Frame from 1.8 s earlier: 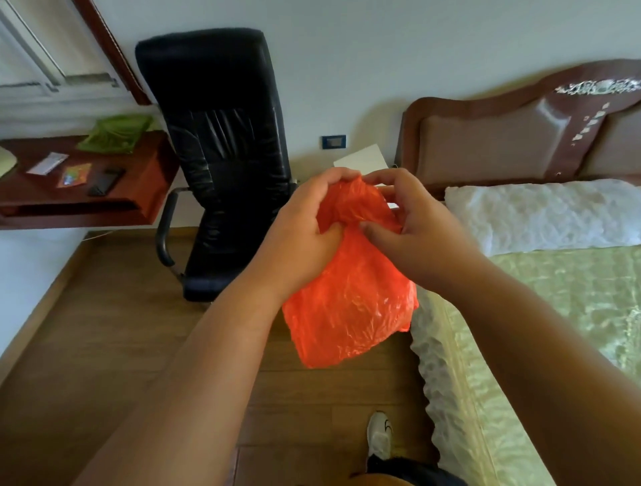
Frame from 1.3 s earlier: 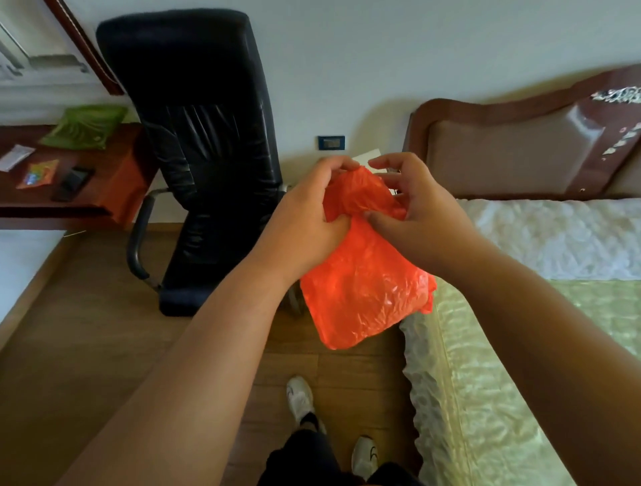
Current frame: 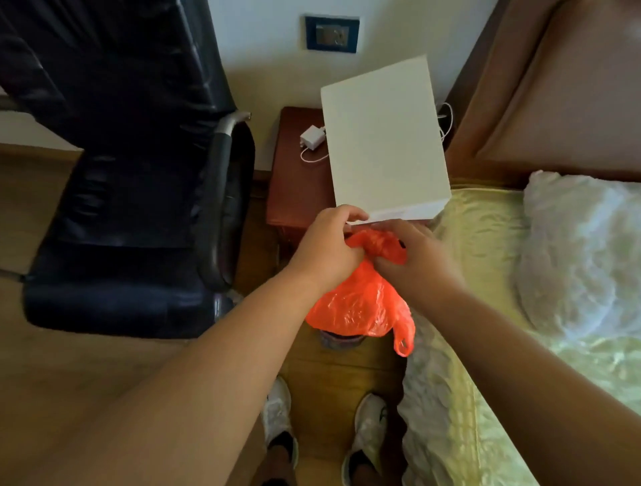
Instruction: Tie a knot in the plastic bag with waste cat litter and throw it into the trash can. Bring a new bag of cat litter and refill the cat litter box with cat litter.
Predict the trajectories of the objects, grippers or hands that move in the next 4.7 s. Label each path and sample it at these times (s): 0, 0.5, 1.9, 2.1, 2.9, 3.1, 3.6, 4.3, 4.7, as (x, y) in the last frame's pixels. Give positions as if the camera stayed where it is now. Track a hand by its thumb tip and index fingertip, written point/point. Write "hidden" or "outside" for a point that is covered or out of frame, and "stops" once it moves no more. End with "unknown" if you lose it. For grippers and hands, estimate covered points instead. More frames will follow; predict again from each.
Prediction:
red plastic bag of waste litter: (363, 296) (344, 305) (340, 299) (341, 298) (366, 321) stops
left hand: (362, 248)/(367, 222) (337, 300)/(329, 294) (343, 324)/(342, 309) (348, 324)/(345, 312) (361, 291)/(359, 276) (408, 250)/(398, 236) unknown
right hand: (378, 257)/(373, 223) (360, 290)/(363, 277) (351, 305)/(347, 292) (347, 313)/(346, 301) (366, 286)/(373, 269) (419, 247)/(432, 222) unknown

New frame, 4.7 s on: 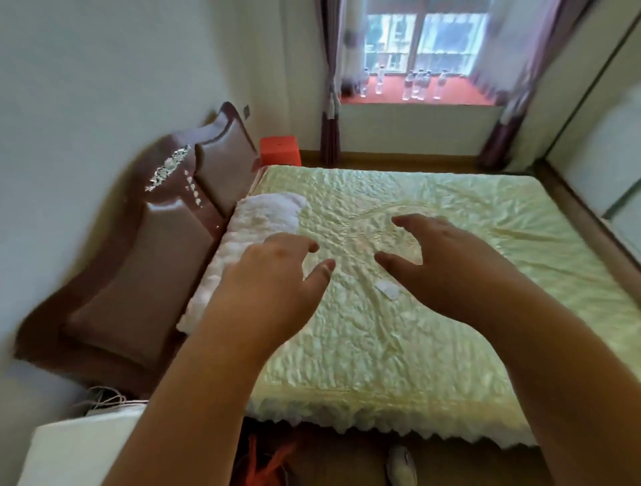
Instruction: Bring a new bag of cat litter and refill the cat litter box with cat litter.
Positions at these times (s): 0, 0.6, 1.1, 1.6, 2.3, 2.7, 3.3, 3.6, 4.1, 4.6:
left hand: (335, 255)/(320, 239) outside unknown
right hand: (374, 249)/(391, 209) outside unknown

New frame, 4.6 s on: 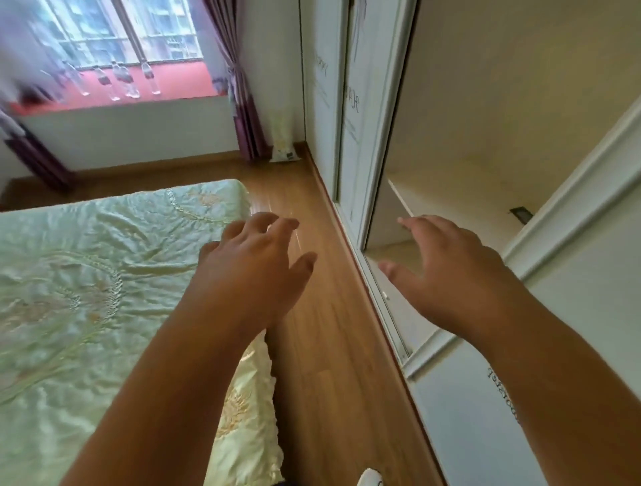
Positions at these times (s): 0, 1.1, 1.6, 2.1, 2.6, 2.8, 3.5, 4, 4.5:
left hand: (320, 246)/(301, 211) (248, 118)/(238, 106) (248, 87)/(237, 80) (265, 59)/(254, 56) (249, 37)/(244, 36) (246, 27)/(241, 25) (248, 22)/(243, 21) (247, 25)/(243, 27) (251, 31)/(249, 32)
right hand: (382, 254)/(401, 210) (289, 121)/(300, 102) (284, 88)/(291, 77) (290, 62)/(292, 52) (271, 34)/(277, 30) (266, 28)/(273, 24) (263, 19)/(267, 16) (262, 23)/(266, 22) (265, 32)/(271, 31)

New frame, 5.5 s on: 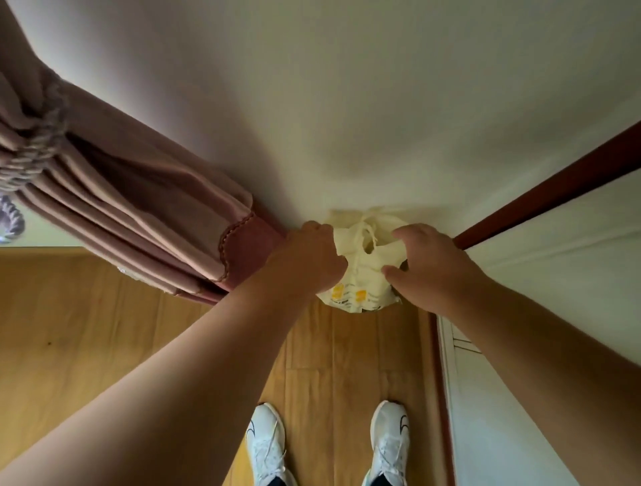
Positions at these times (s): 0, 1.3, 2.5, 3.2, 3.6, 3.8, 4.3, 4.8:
pale yellow cat litter bag: (365, 265) (343, 291) (529, 422) hidden hidden hidden hidden hidden
left hand: (342, 256)/(331, 239) (312, 275)/(310, 274) unknown
right hand: (383, 266)/(394, 236) (355, 282)/(345, 266) unknown

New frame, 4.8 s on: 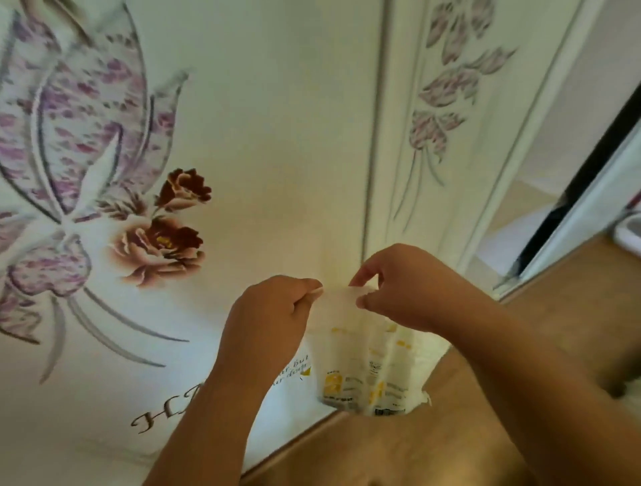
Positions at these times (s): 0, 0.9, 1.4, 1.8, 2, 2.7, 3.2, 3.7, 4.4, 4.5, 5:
pale yellow cat litter bag: (371, 356) (471, 472) outside outside outside outside outside outside outside outside outside
left hand: (313, 282)/(320, 275) (492, 367)/(501, 366) (639, 415)/outside outside outside outside outside outside outside stops
right hand: (356, 296)/(348, 287) (520, 425)/(534, 400) outside outside outside outside outside outside outside outside outside

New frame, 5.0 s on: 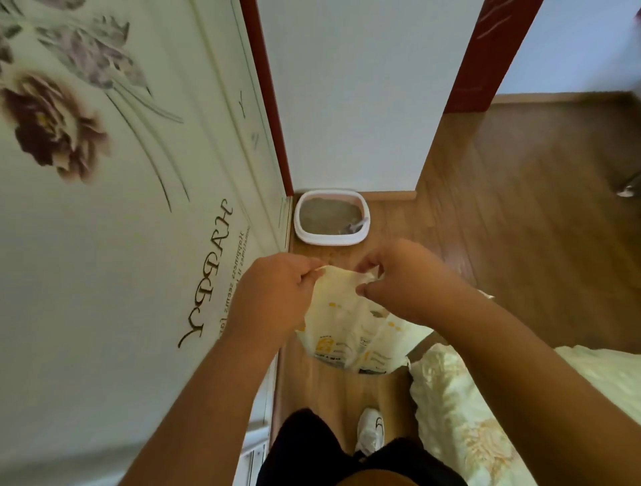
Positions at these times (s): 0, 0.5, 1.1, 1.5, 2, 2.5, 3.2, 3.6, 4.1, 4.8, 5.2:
pale yellow cat litter bag: (356, 324) (352, 195) (368, 165) (366, 183) (354, 219) (352, 233) (357, 230) (359, 229) (358, 230) (360, 229) (365, 231)
left hand: (320, 265)/(324, 254) (333, 152)/(340, 149) (349, 135)/(352, 135) (349, 170)/(350, 172) (346, 210)/(347, 210) (345, 218)/(347, 218) (350, 214)/(353, 207) (354, 217)/(355, 212) (343, 212)/(346, 211) (374, 216)/(373, 215) (364, 220)/(368, 218)
right hand: (357, 284)/(349, 269) (363, 171)/(359, 162) (372, 151)/(368, 144) (370, 170)/(364, 168) (361, 215)/(358, 211) (356, 225)/(353, 219) (360, 215)/(359, 206) (357, 213)/(362, 201) (365, 211)/(367, 207) (373, 214)/(373, 214) (373, 214)/(370, 205)

